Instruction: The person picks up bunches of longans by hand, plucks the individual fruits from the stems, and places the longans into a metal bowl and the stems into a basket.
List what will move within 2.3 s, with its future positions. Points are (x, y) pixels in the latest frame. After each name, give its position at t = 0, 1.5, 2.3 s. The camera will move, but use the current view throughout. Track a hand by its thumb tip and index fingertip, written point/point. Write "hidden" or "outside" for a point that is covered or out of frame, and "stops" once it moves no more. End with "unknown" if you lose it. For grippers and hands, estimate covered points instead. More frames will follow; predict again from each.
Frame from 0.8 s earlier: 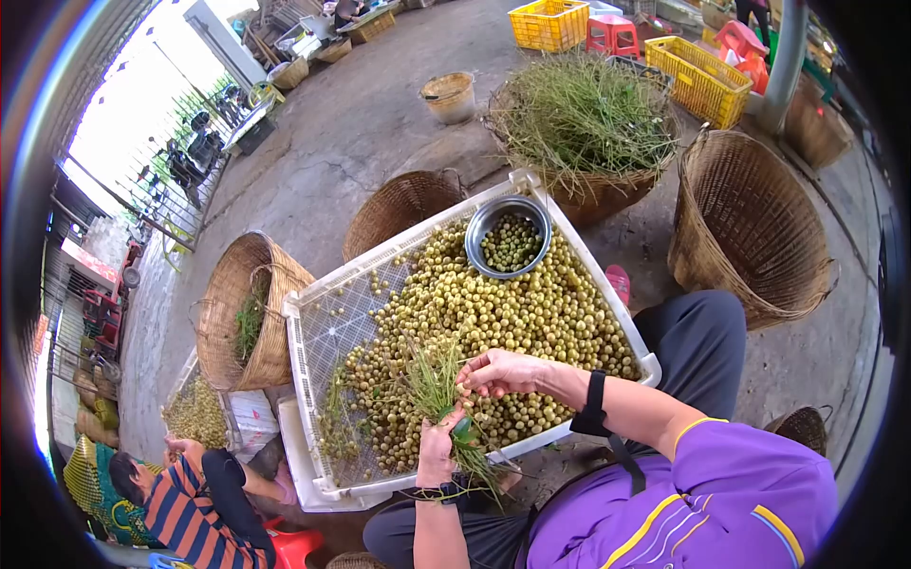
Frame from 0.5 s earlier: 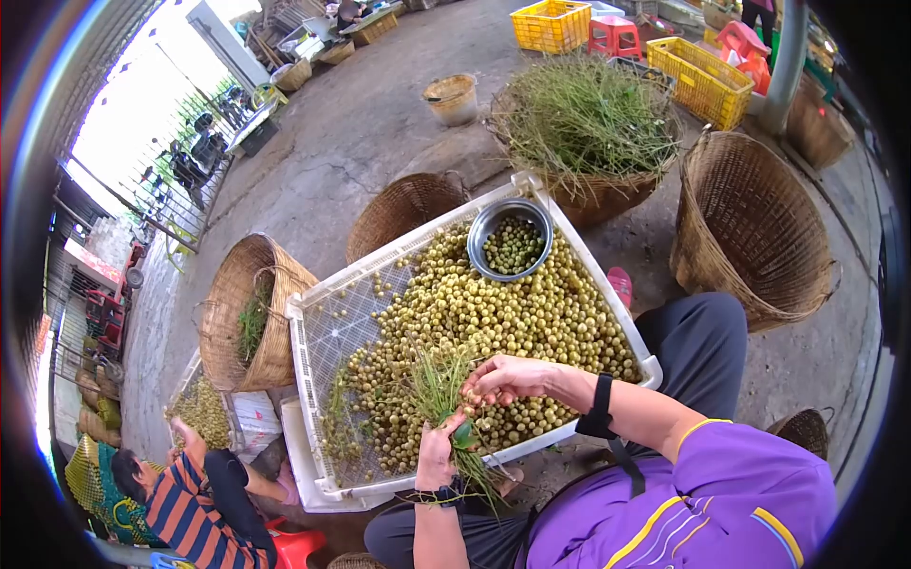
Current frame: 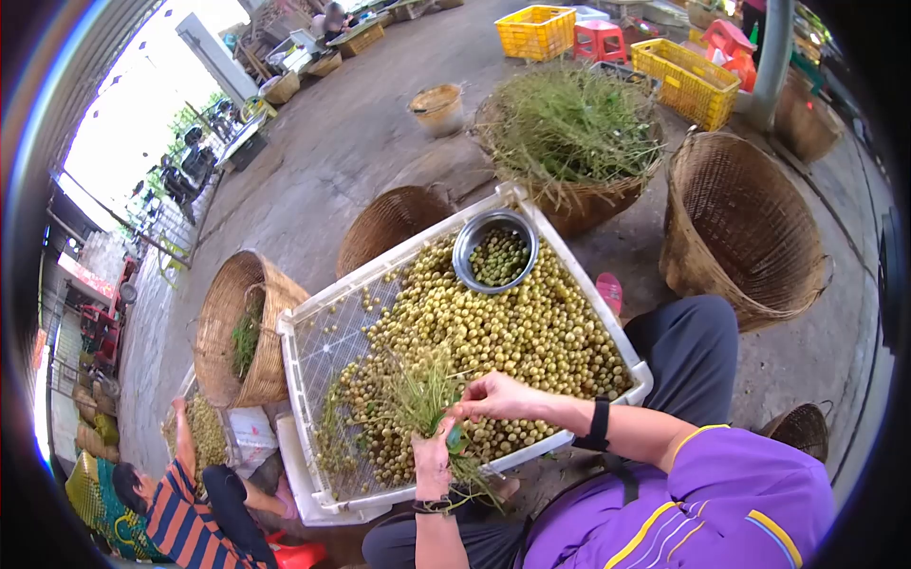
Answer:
left hand: (452, 416)/(445, 411) (419, 411)/(428, 424) (429, 413)/(441, 419)
right hand: (454, 411)/(463, 416) (478, 308)/(473, 315) (444, 426)/(440, 422)

